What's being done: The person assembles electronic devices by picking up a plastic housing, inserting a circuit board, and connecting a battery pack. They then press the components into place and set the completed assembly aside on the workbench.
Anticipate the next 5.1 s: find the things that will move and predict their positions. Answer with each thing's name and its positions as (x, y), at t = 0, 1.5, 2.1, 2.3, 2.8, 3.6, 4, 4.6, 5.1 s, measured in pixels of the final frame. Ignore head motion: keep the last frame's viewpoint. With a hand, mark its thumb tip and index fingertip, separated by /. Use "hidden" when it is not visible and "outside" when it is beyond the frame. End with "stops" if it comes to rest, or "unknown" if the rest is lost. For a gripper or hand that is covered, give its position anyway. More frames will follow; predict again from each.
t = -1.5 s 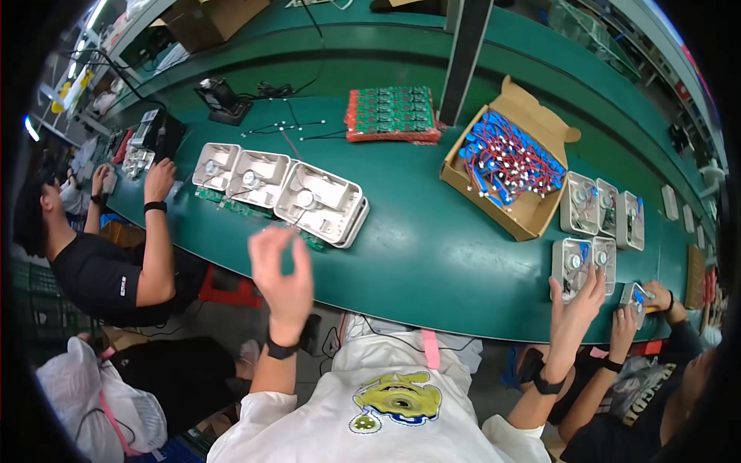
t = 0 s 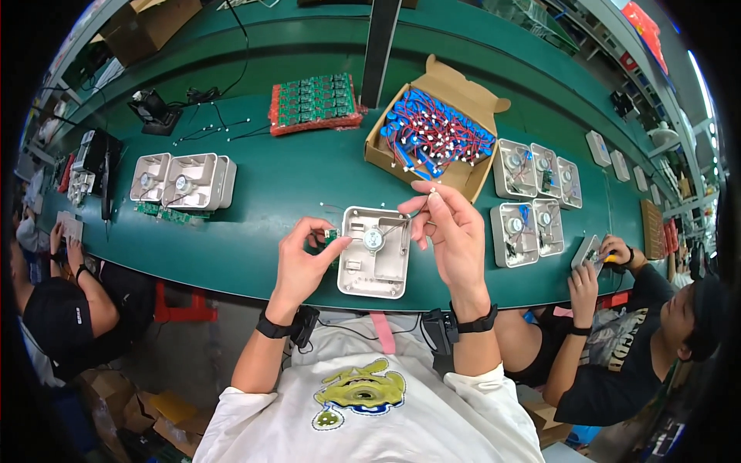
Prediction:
blue battery pack with wires: hidden hidden hidden hidden hidden hidden hidden (427, 223) (419, 262)
green circuit board: (328, 238) (341, 241) (344, 248) (344, 247) (339, 243) (320, 245) (315, 235) (322, 234) (327, 233)
left hand: (344, 243)/(330, 232) (344, 251)/(343, 233) (347, 253)/(342, 238) (347, 255)/(343, 239) (344, 251)/(343, 236) (328, 253)/(325, 239) (320, 241)/(318, 230) (322, 217)/(320, 209) (334, 235)/(334, 224)
right hand: (433, 195)/(414, 186) (365, 246)/(368, 240) (363, 243)/(366, 241) (365, 244)/(366, 244) (363, 240)/(363, 236) (389, 157)/(389, 152) (414, 104)/(411, 101) (432, 148)/(421, 147) (431, 223)/(422, 210)

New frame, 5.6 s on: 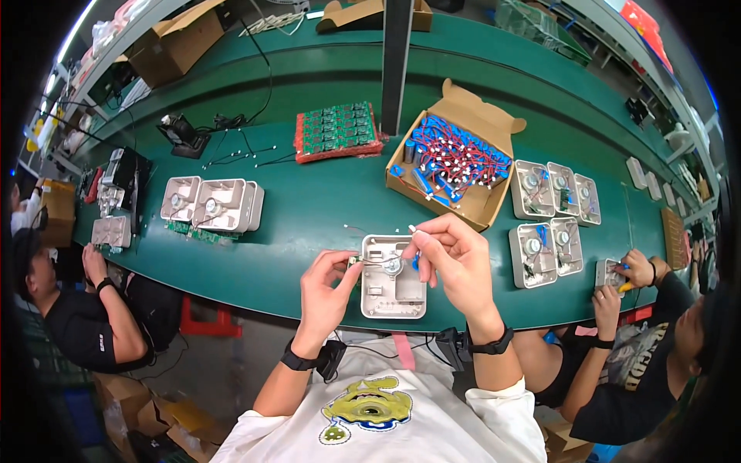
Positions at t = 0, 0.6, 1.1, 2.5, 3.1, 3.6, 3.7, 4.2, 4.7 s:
white plastic housing with speaker: (394, 277) (394, 277) (394, 277) (394, 277) (394, 277) (391, 276) (391, 275) (385, 276) (453, 264)
blue battery pack with wires: (417, 262) (401, 276) (406, 249) (409, 250) (401, 246) (398, 251) (397, 255) (390, 260) (456, 246)
green circuit board: (352, 263) (356, 268) (364, 270) (360, 272) (363, 280) (381, 304) (388, 311) (382, 311) hidden
left hand: (357, 267)/(355, 256) (362, 272)/(361, 258) (363, 276)/(363, 260) (364, 272)/(365, 259) (366, 277)/(369, 263) (377, 303)/(369, 297) (377, 303)/(367, 296) (355, 320)/(368, 296) (320, 285)/(319, 263)
right hand: (418, 236)/(414, 232) (397, 256)/(398, 255) (378, 272)/(380, 269) (424, 254)/(423, 242) (428, 270)/(409, 241) (393, 308)/(407, 250) (380, 313)/(408, 248) (365, 316)/(412, 251) (436, 309)/(476, 239)

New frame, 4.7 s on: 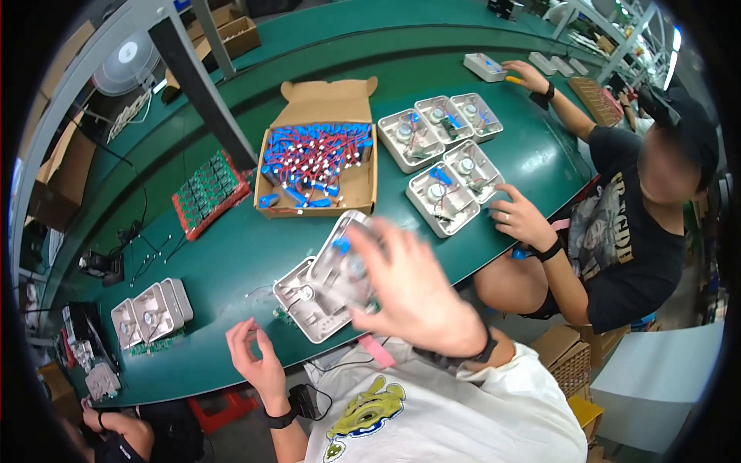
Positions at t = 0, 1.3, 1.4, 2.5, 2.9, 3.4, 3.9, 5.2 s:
white plastic housing with speaker: (350, 262) hidden hidden (469, 108) stops
white plastic housing with speaker: (152, 313) (152, 313) (152, 313) (236, 270) (224, 282) stops
white plastic housing with speaker: (125, 324) (125, 324) (125, 324) (182, 285) (176, 293) stops
green circuit board: (282, 315) (282, 315) (282, 315) (282, 315) (282, 315) (324, 304) stops
left hand: (265, 336)/(252, 318) (141, 342)/(127, 348) (133, 338)/(118, 346) (179, 295)/(169, 292) (224, 358)/(208, 350) (333, 314)/(321, 299) (333, 311)/(325, 303) (332, 307)/(323, 298)
right hand: (361, 308)/(355, 227) (432, 139)/(428, 72) (401, 194)/(385, 120) (335, 291)/(322, 248) (310, 287)/(299, 272) (312, 286)/(305, 278) (336, 294)/(329, 287) (338, 292)/(334, 277)

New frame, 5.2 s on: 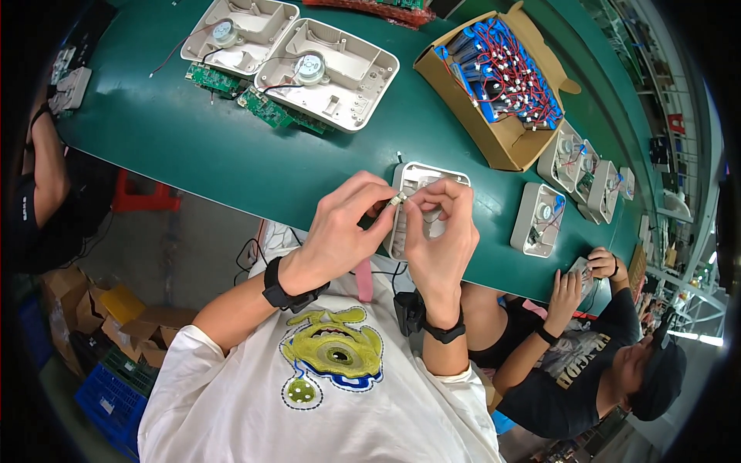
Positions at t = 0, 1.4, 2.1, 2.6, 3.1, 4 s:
blue battery pack with wires: hidden hidden hidden (486, 234) (482, 210) (458, 201)
green circuit board: (391, 204) hidden (403, 183) (382, 183) (388, 184) (396, 196)
left hand: (389, 206)/(393, 192) (389, 197)/(391, 189) (416, 188)/(416, 179) (382, 189)/(389, 177) (386, 189)/(393, 174) (394, 194)/(400, 182)
right hand: (411, 201)/(433, 188) (528, 104)/(526, 94) (613, 200)/(603, 177) (526, 235)/(532, 225) (520, 203)/(518, 187) (417, 208)/(422, 186)

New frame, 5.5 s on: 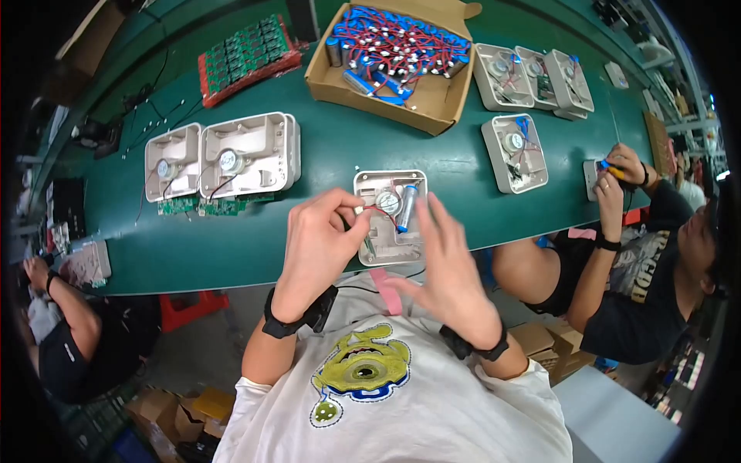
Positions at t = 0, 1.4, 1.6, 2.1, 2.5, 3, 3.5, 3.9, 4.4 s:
white plastic housing with speaker: (390, 216) (494, 159) (508, 144) (516, 146) stops
white plastic housing with speaker: (244, 155) (244, 155) (244, 155) (244, 155) (238, 161) (398, 207) (405, 219) stops
blue battery pack with wires: (406, 207) (503, 152) (517, 139) hidden hidden hidden hidden hidden hidden
green circuit board: (364, 231) (495, 189) (513, 173) (529, 169) stops
green circuit board: (220, 207) (220, 207) (220, 207) (220, 207) (221, 208) (352, 222) (353, 216) (353, 208) (353, 208)
left hand: (362, 217)/(361, 207) outside outside/(487, 459) (240, 239)/(231, 227) (228, 214)/(219, 207) (348, 217)/(346, 212) (353, 207)/(349, 204) stops
right hand: (405, 258)/(427, 200) (476, 193)/(510, 174) (491, 174)/(528, 157) (354, 206)/(356, 126) (270, 205)/(231, 138) (388, 248)/(420, 190) (355, 195)/(354, 170) (387, 174)/(385, 168) (413, 198)/(415, 189)

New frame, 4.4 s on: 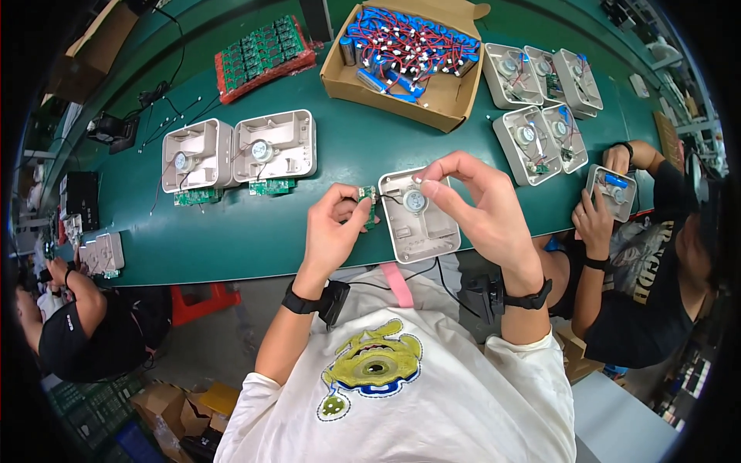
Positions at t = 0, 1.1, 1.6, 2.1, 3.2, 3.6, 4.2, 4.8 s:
left hand: (368, 201)/(362, 199) (379, 212)/(375, 190) (384, 211)/(384, 189) (383, 211)/(383, 190) (378, 212)/(377, 196) (375, 212)/(374, 195) (360, 198)/(357, 183) (354, 200)/(352, 185)
right hand: (425, 191)/(427, 183) (401, 198)/(405, 179) (406, 199)/(403, 179) (406, 199)/(401, 180) (400, 201)/(403, 179) (393, 200)/(394, 179) (385, 457)/(370, 428) outside/(431, 442)

